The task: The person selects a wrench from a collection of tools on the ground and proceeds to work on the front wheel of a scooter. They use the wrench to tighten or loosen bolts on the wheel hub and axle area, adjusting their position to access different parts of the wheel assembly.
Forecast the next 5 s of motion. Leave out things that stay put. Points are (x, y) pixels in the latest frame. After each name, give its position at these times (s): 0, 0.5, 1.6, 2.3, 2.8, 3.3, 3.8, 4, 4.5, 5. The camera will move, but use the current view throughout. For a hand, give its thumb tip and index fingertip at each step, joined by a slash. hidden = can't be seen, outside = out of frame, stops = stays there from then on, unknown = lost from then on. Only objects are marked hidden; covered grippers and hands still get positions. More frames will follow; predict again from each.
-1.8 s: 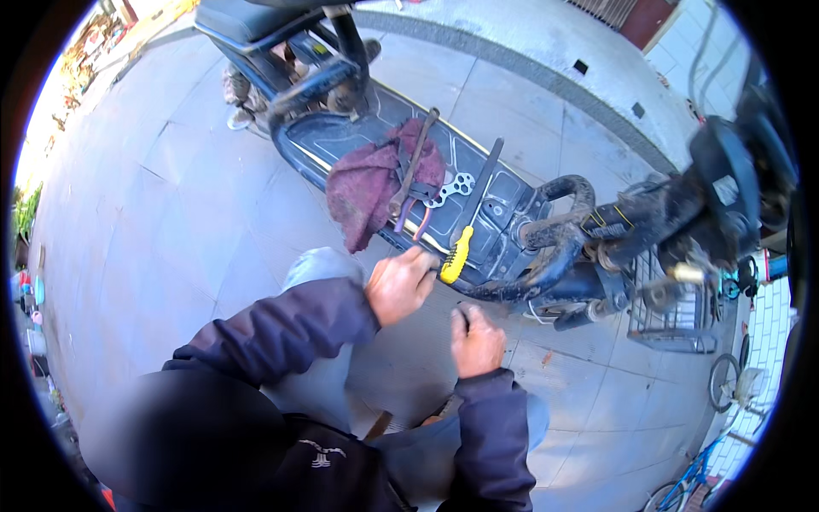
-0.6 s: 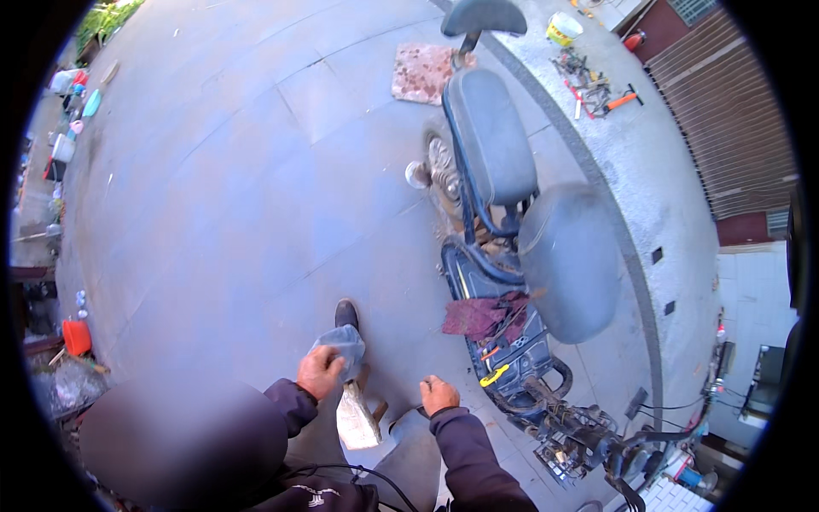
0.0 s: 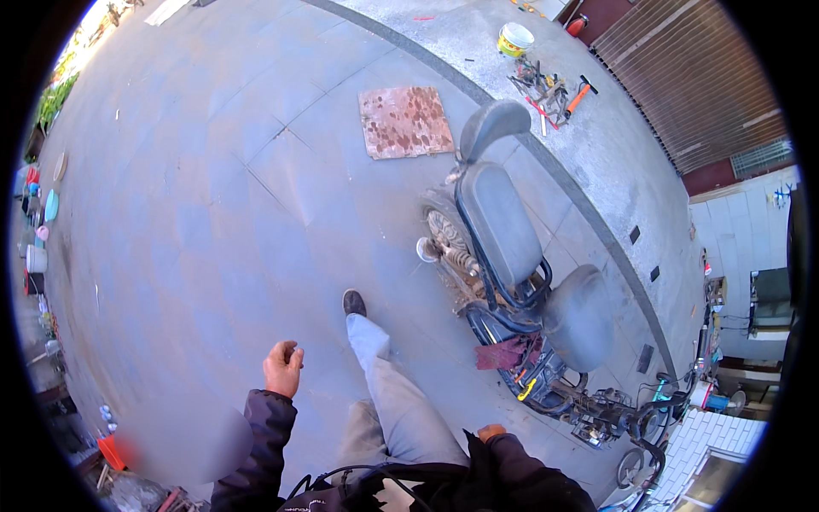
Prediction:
left hand: (299, 351)/(296, 347) (202, 296)/(201, 299) (352, 46)/(349, 48) (407, 19)/(403, 22) (456, 38)/(452, 40) (473, 55)/(469, 57) (471, 66)/(467, 68) stops
right hand: (475, 431)/(477, 436) (408, 333)/(410, 341) (418, 61)/(418, 67) (504, 80)/(505, 85) (523, 97)/(523, 101) (524, 100)/(525, 102) (518, 94)/(518, 94) (517, 95)/(519, 93) (517, 95)/(520, 92) (512, 95)/(513, 97)

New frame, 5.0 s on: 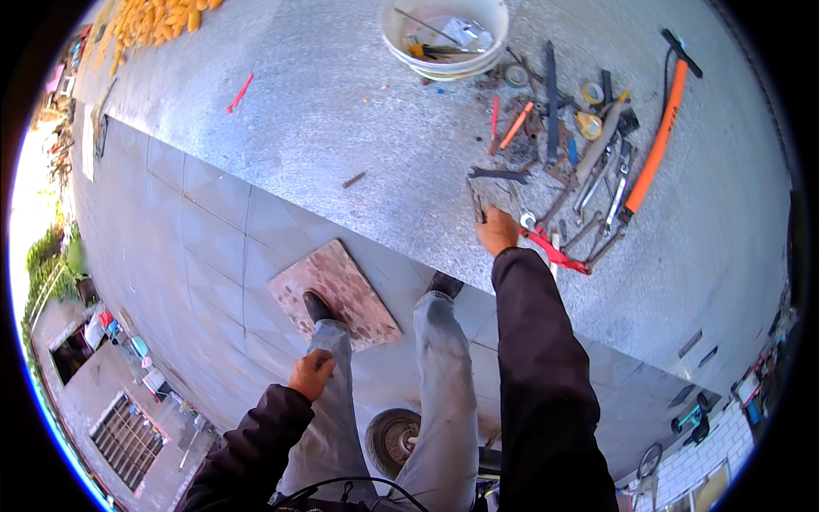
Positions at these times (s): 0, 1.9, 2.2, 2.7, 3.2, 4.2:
rusty flat multi-hole wrench: (479, 207) (401, 272) (398, 263) (391, 260) (395, 261) (396, 287)
silver offset ring wrench: (618, 192) (618, 192) (618, 192) (618, 192) (611, 195) (607, 206)
long grey blade with yellow end: (599, 141) (599, 141) (599, 141) (588, 141) (557, 165) (557, 165)
left hand: (332, 364)/(331, 360) (401, 284)/(395, 296) (397, 275)/(393, 287) (389, 271)/(386, 283) (394, 273)/(389, 284) (394, 293)/(389, 303)
right hand: (479, 221)/(485, 218) (599, 216)/(605, 222) (603, 156)/(608, 154) (560, 174)/(559, 179) (583, 216)/(587, 222) (589, 211)/(590, 217)

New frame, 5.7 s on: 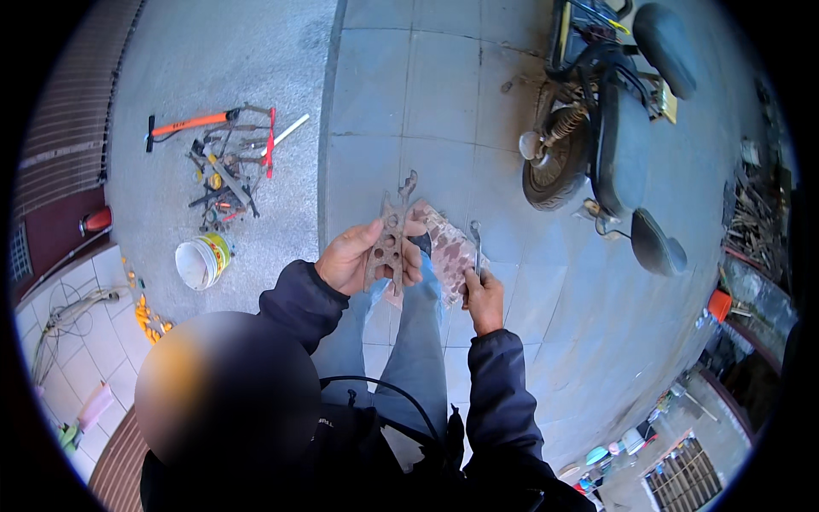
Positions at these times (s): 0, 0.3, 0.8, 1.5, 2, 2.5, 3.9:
rusty flat multi-hole wrench: (390, 237) (491, 303) (618, 398) (670, 329) (708, 262) (712, 202) (668, 25)
silver offset ring wrench: (477, 259) (523, 314) (575, 379) (624, 367) (669, 324) (731, 200) (679, 29)
left hand: (375, 217)/(421, 231) (493, 282)/(519, 295) (631, 386)/(622, 394) (677, 323)/(668, 331) (713, 258)/(704, 264) (714, 204)/(706, 201) outside
right hand: (467, 270)/(463, 280) (506, 320)/(499, 325) (566, 376)/(559, 380) (620, 364)/(614, 364) (661, 322)/(657, 323) (723, 203)/(722, 198) (674, 29)/(672, 32)

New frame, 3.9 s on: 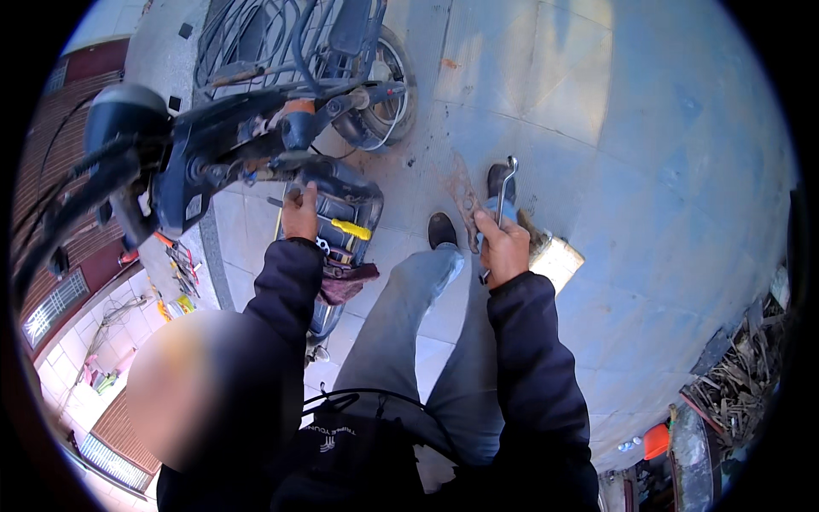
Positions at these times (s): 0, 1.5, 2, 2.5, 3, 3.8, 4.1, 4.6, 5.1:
rusty flat multi-hole wrench: (467, 202) (448, 71) (455, 50) (413, 78) (400, 83) stops
silver offset ring wrench: (499, 215) (482, 76) (484, 49) (440, 80) (425, 89) (416, 91) (418, 88) (416, 87) (409, 90)
left hand: (311, 187)/(303, 193) (337, 178)/(331, 184) (309, 165)/(309, 175) (305, 187)/(307, 190) stops
right hand: (480, 215)/(476, 221) (461, 78)/(466, 86) (469, 51)/(470, 56) (430, 81)/(426, 87) (415, 89)/(412, 92) (405, 92)/(405, 97) (406, 92)/(406, 96) (405, 90)/(405, 95) (402, 105)/(405, 98)

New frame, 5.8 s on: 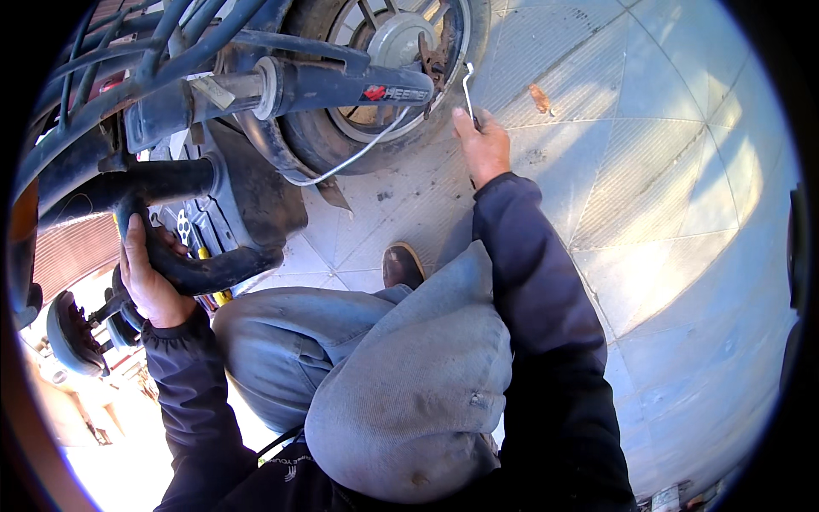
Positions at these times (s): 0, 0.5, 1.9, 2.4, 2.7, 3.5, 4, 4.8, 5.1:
rusty flat multi-hole wrench: (434, 64) (435, 71) (495, 133) stops
silver offset ring wrench: (471, 110) (449, 89) (446, 125) (437, 122) (436, 136) (404, 137) (459, 101) (447, 103) (486, 135)
right hand: (444, 114)/(457, 114) (418, 99)/(438, 88) (451, 112)/(433, 130) (441, 111)/(424, 134) (443, 110)/(423, 142) (429, 98)/(392, 132) (456, 104)/(451, 126) (437, 103)/(439, 117) (493, 118)/(488, 123)

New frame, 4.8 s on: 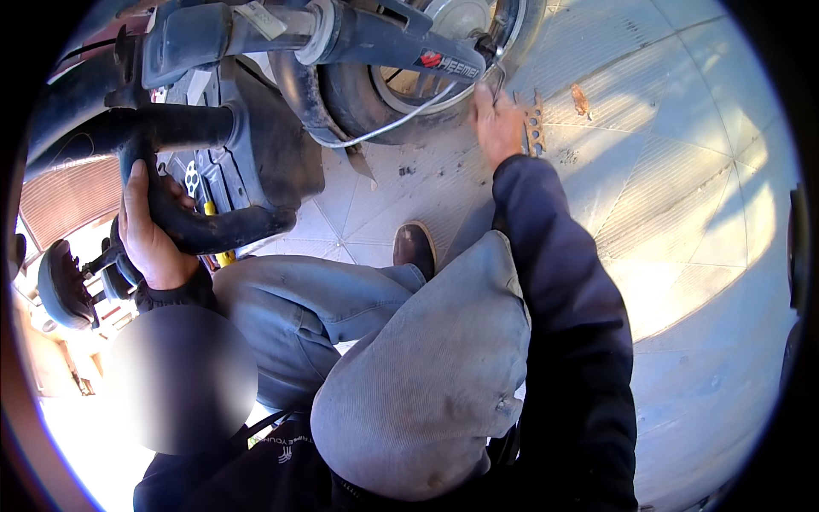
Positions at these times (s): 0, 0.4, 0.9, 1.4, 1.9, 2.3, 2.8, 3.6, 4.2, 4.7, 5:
silver offset ring wrench: (495, 87) (531, 127) (551, 184) (539, 150) (495, 113) (481, 108) (478, 103) (489, 95) (501, 101) (507, 101) (508, 101)
left hand: (134, 165)/(158, 167) (134, 171)/(157, 163) (132, 168)/(158, 164) (135, 166)/(158, 165) (132, 168)/(156, 164) (133, 168)/(157, 166) (134, 166)/(158, 167) (156, 158)/(171, 153) (166, 164)/(184, 156) (169, 170)/(183, 160) (173, 173)/(186, 166)
right hand: (486, 85)/(484, 99) (542, 112)/(534, 116) (564, 213)/(566, 206) (545, 176)/(531, 190) (503, 133)/(485, 149) (481, 126)/(462, 145) (448, 122)/(449, 139) (477, 97)/(471, 124) (489, 101)/(488, 123) (496, 99)/(495, 126) (496, 101)/(493, 128)

